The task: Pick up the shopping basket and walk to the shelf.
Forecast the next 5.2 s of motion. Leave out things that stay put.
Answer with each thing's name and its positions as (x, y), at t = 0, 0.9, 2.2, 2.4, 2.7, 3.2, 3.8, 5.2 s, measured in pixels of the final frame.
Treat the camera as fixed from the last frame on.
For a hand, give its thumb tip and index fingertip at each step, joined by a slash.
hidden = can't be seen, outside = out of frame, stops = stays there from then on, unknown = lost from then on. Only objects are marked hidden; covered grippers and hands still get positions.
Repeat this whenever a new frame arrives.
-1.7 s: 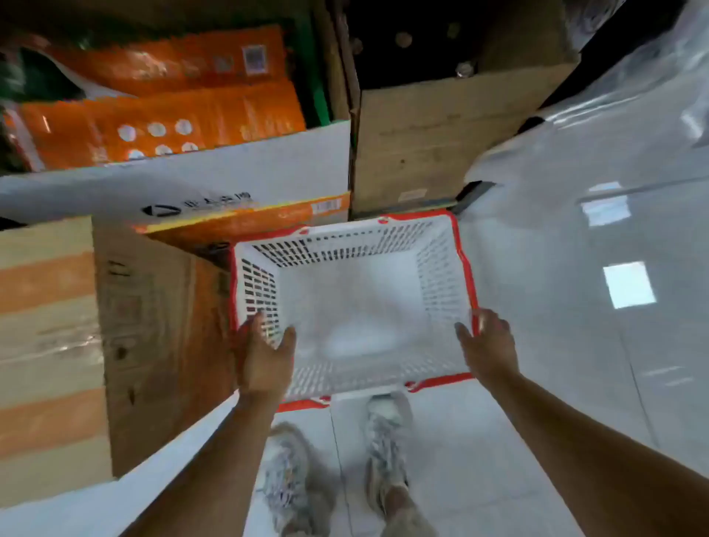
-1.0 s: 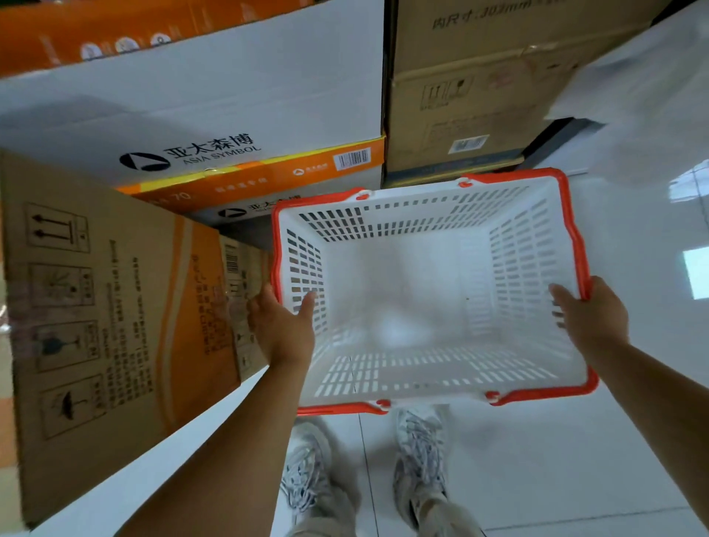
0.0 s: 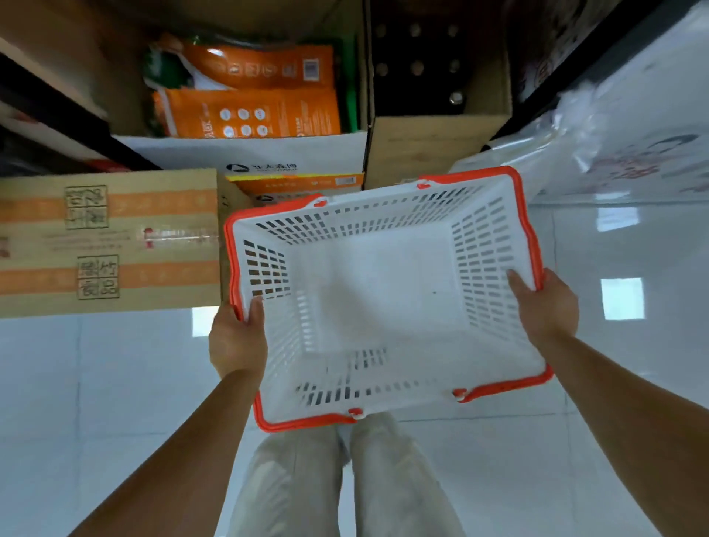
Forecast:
white shopping basket with red handles: (384, 297) outside outside outside outside outside outside outside
left hand: (255, 298)/(249, 309) outside outside outside outside outside outside outside
right hand: (514, 270)/(523, 287) (199, 453)/(245, 404) outside outside outside outside outside outside

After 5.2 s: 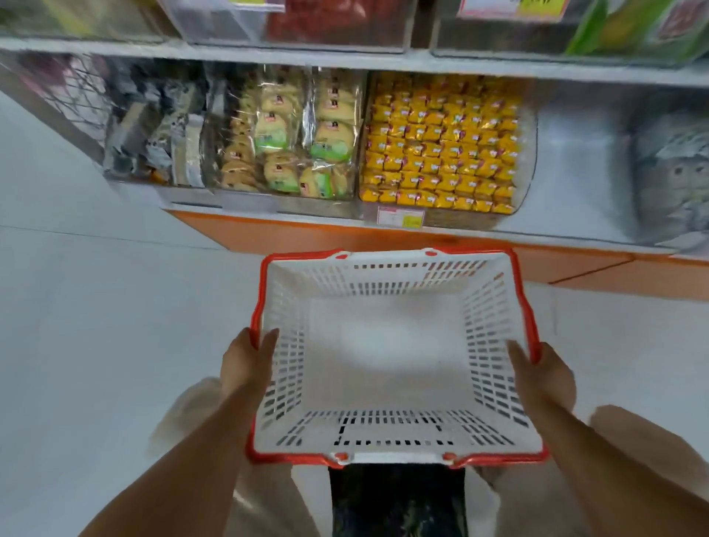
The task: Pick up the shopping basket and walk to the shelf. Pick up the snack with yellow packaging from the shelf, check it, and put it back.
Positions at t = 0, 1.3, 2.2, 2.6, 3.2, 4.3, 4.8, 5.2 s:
white shopping basket with red handles: (393, 354) (404, 301) (402, 315) (403, 277) stops
small yellow snack packet: hidden hidden hidden hidden (370, 188) (403, 203) (402, 186) (400, 190)
left hand: (272, 329)/(262, 346) (319, 293)/(312, 303) (325, 285)/(307, 264) (360, 212)/(357, 176) (367, 199)/(367, 156) (367, 202)/(385, 180) (364, 180)/(380, 168) (362, 184)/(356, 179)
right hand: (513, 341)/(522, 363) (496, 320)/(501, 332) (458, 309)/(473, 290) (390, 215)/(389, 189) (372, 174)/(373, 170) (439, 209)/(429, 188) (436, 202)/(435, 187) (437, 193)/(445, 180)

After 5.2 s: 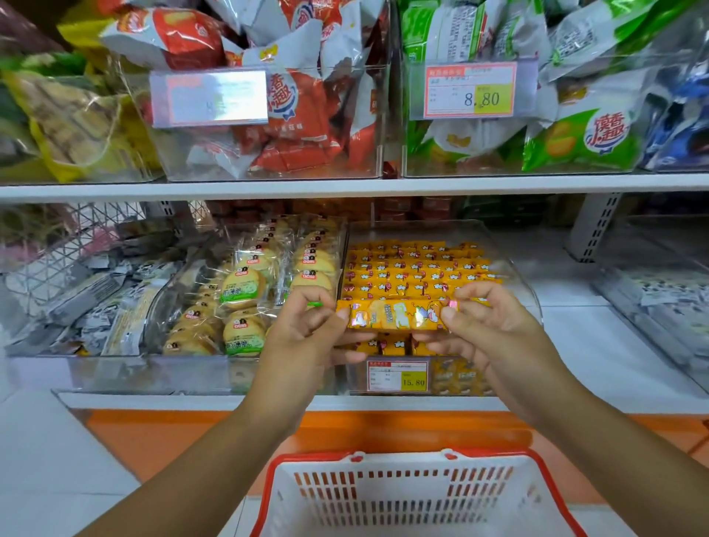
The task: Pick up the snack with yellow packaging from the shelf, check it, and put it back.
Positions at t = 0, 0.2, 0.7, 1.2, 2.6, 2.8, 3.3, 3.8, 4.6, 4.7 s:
small yellow snack packet: (393, 314) (399, 317) (399, 320) (397, 321) (370, 309) (372, 315) (356, 343) hidden hidden hidden
small yellow snack packet: hidden hidden hidden hidden hidden hidden hidden (380, 331) (401, 334) (400, 335)
left hand: (344, 312)/(337, 304) (349, 311)/(356, 302) (349, 322)/(359, 312) (346, 320)/(345, 331) (353, 346)/(336, 293) (363, 348)/(341, 291) (347, 357)/(345, 313) (357, 362)/(359, 341) (364, 348)/(368, 314) (353, 342)/(365, 310)
right hand: (440, 311)/(445, 300) (446, 309)/(442, 308) (446, 320)/(434, 311) (444, 322)/(453, 329) (380, 296)/(393, 283) (381, 304)/(390, 295) (369, 331)/(354, 331) (383, 306)/(385, 315) (446, 333)/(441, 328) (443, 333)/(438, 325)

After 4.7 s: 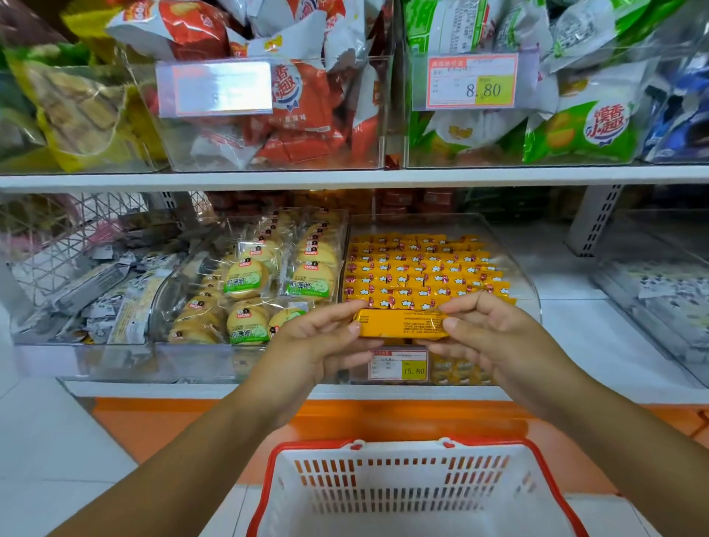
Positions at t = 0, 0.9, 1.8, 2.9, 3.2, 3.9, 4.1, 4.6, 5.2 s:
small yellow snack packet: (401, 323) (401, 315) (400, 314) (398, 314) (395, 314) (409, 286) (395, 308) (384, 325) hidden
left hand: (355, 329)/(367, 300) (347, 311)/(353, 306) (347, 323)/(347, 310) (348, 318)/(359, 306) (356, 323)/(357, 292) (362, 350)/(366, 323) (357, 358)/(361, 338) (355, 361)/(361, 334) (373, 361)/(377, 320)
right hand: (443, 322)/(438, 314) (447, 306)/(443, 304) (444, 321)/(432, 311) (441, 318)/(433, 301) (434, 323)/(428, 299) (418, 283)/(419, 265) (401, 303)/(398, 274) (382, 322)/(378, 305) (406, 320)/(396, 315)

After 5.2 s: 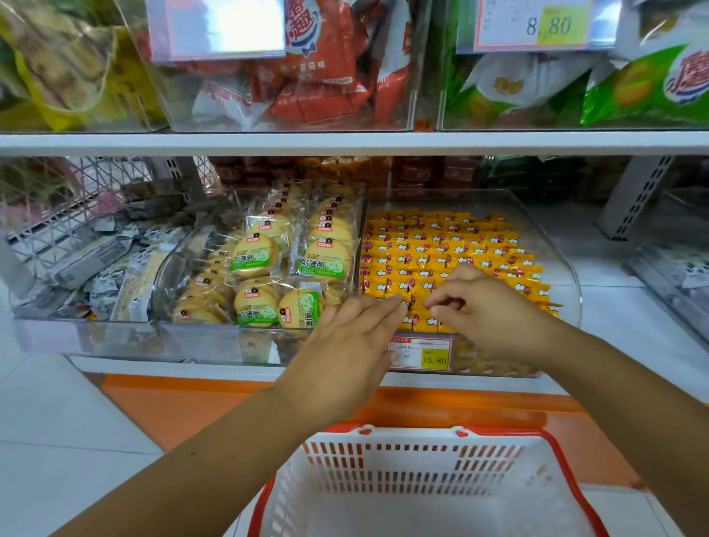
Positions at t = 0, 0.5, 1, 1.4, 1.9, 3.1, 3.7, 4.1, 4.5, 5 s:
left hand: (392, 349)/(396, 305) (405, 335)/(406, 298) (395, 301)/(389, 279) (378, 302)/(388, 288) (379, 307)/(387, 278) (377, 302)/(385, 293) (373, 290)/(371, 302) (380, 290)/(387, 279) (375, 296)/(385, 291) (389, 295)/(396, 320)
right hand: (428, 305)/(416, 299) (458, 277)/(446, 278) (485, 290)/(486, 293) (484, 302)/(472, 289) (489, 308)/(479, 292) (487, 295)/(478, 292) (487, 301)/(493, 306) (485, 290)/(476, 287) (481, 294)/(472, 280) (480, 282)/(488, 269)

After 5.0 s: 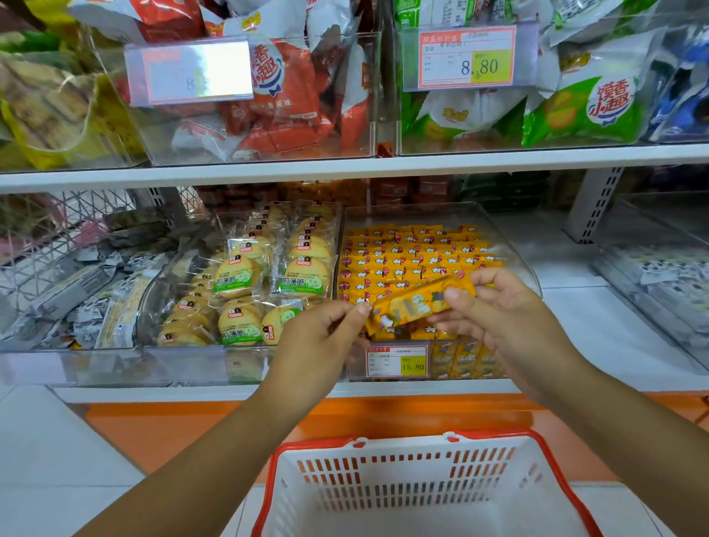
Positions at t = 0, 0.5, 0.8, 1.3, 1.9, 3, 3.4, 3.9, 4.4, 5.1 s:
small yellow snack packet: (418, 302) (415, 305) (398, 325) hidden hidden hidden hidden hidden hidden hidden
small yellow snack packet: hidden hidden hidden hidden (429, 298) (404, 302) stops
left hand: (363, 307)/(371, 330) (373, 338)/(383, 306) (369, 350)/(375, 334) (397, 358)/(400, 324) (407, 326)/(411, 311) (351, 309)/(365, 294) (352, 297)/(349, 281) (353, 308)/(360, 290) (354, 305)/(360, 298) (366, 307)/(366, 285)
right hand: (445, 290)/(454, 277) (425, 290)/(426, 275) (398, 324)/(385, 318) (419, 323)/(412, 315) (471, 273)/(457, 267) (455, 312)/(448, 299) (452, 300)/(462, 291) (452, 304)/(446, 291) (451, 308)/(450, 298) (451, 303)/(444, 287)

